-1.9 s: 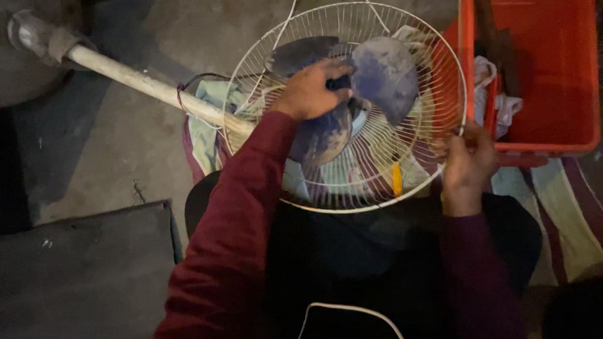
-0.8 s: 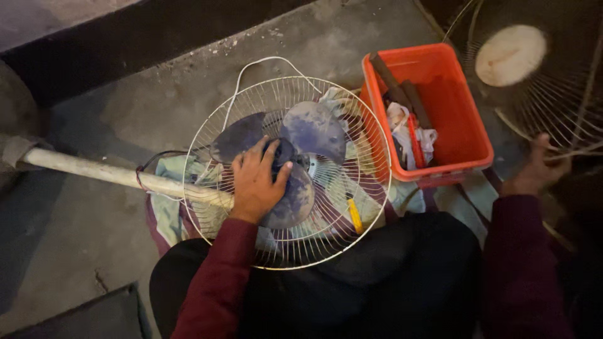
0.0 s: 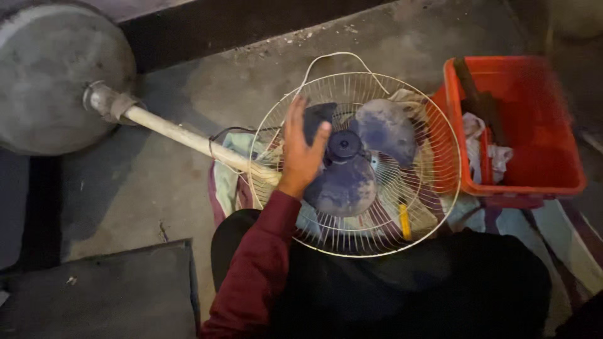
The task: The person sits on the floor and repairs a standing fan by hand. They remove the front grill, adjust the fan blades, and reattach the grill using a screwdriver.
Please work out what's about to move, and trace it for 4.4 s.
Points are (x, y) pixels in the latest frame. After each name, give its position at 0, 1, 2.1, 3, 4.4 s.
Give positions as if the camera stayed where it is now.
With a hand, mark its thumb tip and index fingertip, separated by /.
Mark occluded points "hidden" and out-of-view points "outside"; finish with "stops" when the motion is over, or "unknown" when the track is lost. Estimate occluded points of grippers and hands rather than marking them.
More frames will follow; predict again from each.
fan head with blue blades and white rear wire guard: (352, 160) (344, 162) (343, 172) stops
front wire fan grill with white logo cap: hidden (426, 99) (348, 139) (344, 140) (346, 144)
left hand: (323, 124)/(303, 97) (305, 125)/(303, 125) (242, 156)/(250, 165) (241, 156)/(240, 159) (257, 157)/(241, 158)
right hand: (575, 123)/(597, 117) (562, 155)/(530, 142) (453, 169)/(444, 170) (441, 172)/(437, 176) (449, 179)/(450, 183)

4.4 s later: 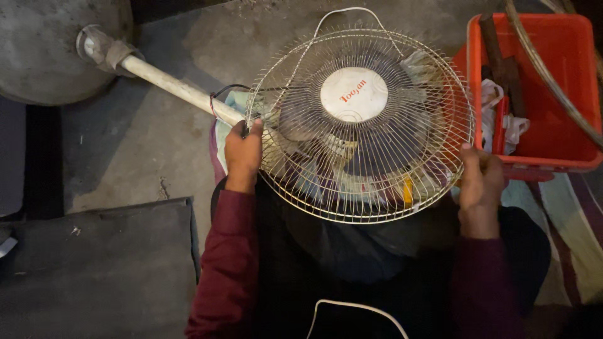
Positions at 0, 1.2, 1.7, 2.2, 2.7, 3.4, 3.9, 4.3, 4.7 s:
front wire fan grill with white logo cap: (356, 107) (355, 104) (355, 110) (351, 113) (354, 120) (347, 126) (344, 123) (352, 117) (350, 112)
left hand: (258, 121)/(242, 122) (303, 120)/(289, 100) (314, 124)/(297, 102) (360, 141)/(354, 111) (362, 145)/(355, 117) (357, 158)/(348, 130) (279, 123)/(245, 109) (276, 120)/(234, 109) (267, 121)/(235, 113)
right hand: (468, 147)/(468, 151) (420, 143)/(434, 122) (414, 147)/(427, 123) (365, 138)/(375, 108) (366, 140)/(376, 119) (365, 150)/(369, 131) (442, 134)/(460, 115) (431, 135)/(448, 111) (451, 131)/(472, 113)

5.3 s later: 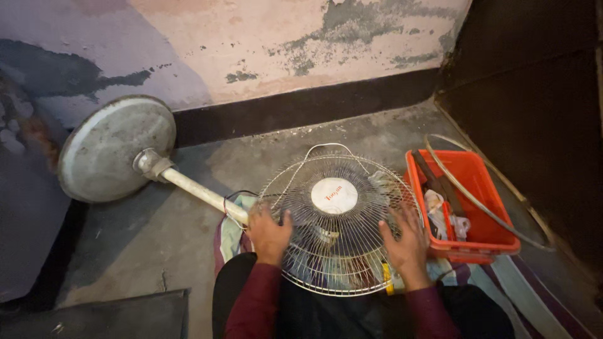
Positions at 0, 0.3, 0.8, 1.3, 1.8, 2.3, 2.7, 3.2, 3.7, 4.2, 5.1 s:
front wire fan grill with white logo cap: (335, 208) (336, 206) (332, 209) (347, 189) (472, 181) (444, 161) (339, 201) (338, 204) (339, 200) (337, 201) (328, 153)
left hand: (285, 213)/(263, 202) (277, 210)/(252, 208) (284, 213)/(255, 202) (282, 189)/(257, 187) (411, 158)/(387, 145) (381, 145)/(357, 130) (285, 202)/(261, 195) (278, 204)/(258, 199) (275, 202)/(259, 200) (270, 206)/(254, 202) (352, 277)/(350, 239)
right hand: (381, 225)/(390, 209) (386, 221)/(400, 206) (400, 220)/(417, 211) (433, 212)/(451, 202) (559, 226)/(574, 228) (528, 201)/(541, 201) (411, 206)/(420, 201) (417, 213)/(420, 208) (418, 212)/(426, 199) (412, 214)/(428, 205) (417, 239)/(435, 228)

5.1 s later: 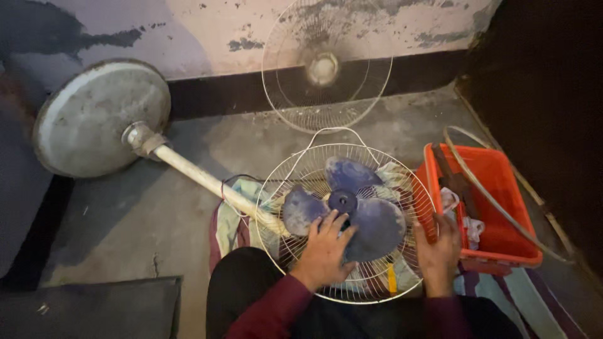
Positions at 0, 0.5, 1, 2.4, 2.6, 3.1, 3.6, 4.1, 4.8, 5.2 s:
fan head with blue blades and white rear wire guard: (346, 217) (341, 211) (339, 198) (324, 171) (323, 171) (324, 176) (328, 178) (326, 185) (335, 195) (338, 192)
left hand: (355, 261)/(355, 223) (365, 310)/(373, 277) (356, 260)/(351, 247) (322, 218)/(298, 205) (319, 202)/(308, 198) (329, 208)/(297, 189) (322, 225)/(310, 207) (319, 230)/(302, 212) (345, 259)/(330, 237) (362, 315)/(361, 300)
right hand: (420, 225)/(438, 215) (417, 236)/(424, 229) (430, 222)/(417, 208) (357, 217)/(351, 214) (352, 218)/(352, 214) (360, 217)/(361, 212) (430, 203)/(420, 196) (401, 216)/(391, 206) (415, 216)/(410, 201) (420, 221)/(414, 205)

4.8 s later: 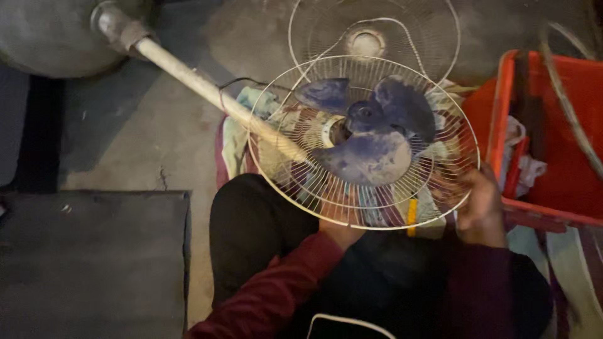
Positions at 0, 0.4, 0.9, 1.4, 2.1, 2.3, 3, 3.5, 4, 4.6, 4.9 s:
fan head with blue blades and white rear wire guard: (362, 137) (366, 133) (373, 137) (365, 132) (363, 99) (362, 95) (344, 112) (343, 109) (358, 113) (362, 123) (363, 122)
left hand: (363, 210)/(349, 185) (374, 284)/(376, 267) (290, 115)/(284, 88) (341, 153)/(325, 148) (396, 106)/(387, 88) (412, 106)/(402, 90) (374, 226)/(371, 201) (331, 149)/(322, 140) (343, 175)/(334, 149) (358, 195)/(343, 158) (360, 190)/(345, 154)
right hand: (464, 172)/(461, 152) (467, 178)/(465, 156) (468, 173)/(474, 151) (484, 150)/(467, 143) (389, 162)/(389, 155) (366, 160)/(370, 153) (361, 157)/(355, 155) (354, 160)/(358, 155) (362, 163)/(371, 154) (375, 162)/(386, 152) (374, 169)/(377, 154)

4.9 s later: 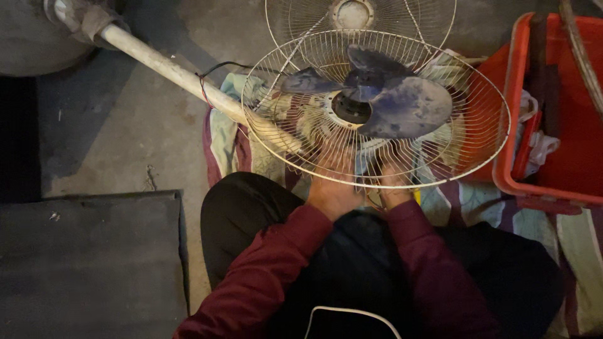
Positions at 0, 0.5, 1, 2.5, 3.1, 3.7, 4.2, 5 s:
fan head with blue blades and white rear wire guard: (371, 107) (366, 99) (369, 99) (367, 97) (367, 96) (364, 89) (363, 90) (359, 86)
left hand: (370, 185)/(352, 146) (359, 160)/(342, 142) (362, 154)/(353, 136) (358, 146)/(359, 127) (361, 150)/(353, 128) (348, 137)/(341, 119) (343, 136)/(339, 119) (337, 132)/(335, 115)
right hand: (384, 156)/(388, 140) (373, 159)/(379, 138) (366, 152)/(371, 140) (361, 151)/(368, 138) (365, 156)/(370, 136) (358, 141)/(360, 134) (366, 139)/(366, 137) (359, 134)/(362, 124)

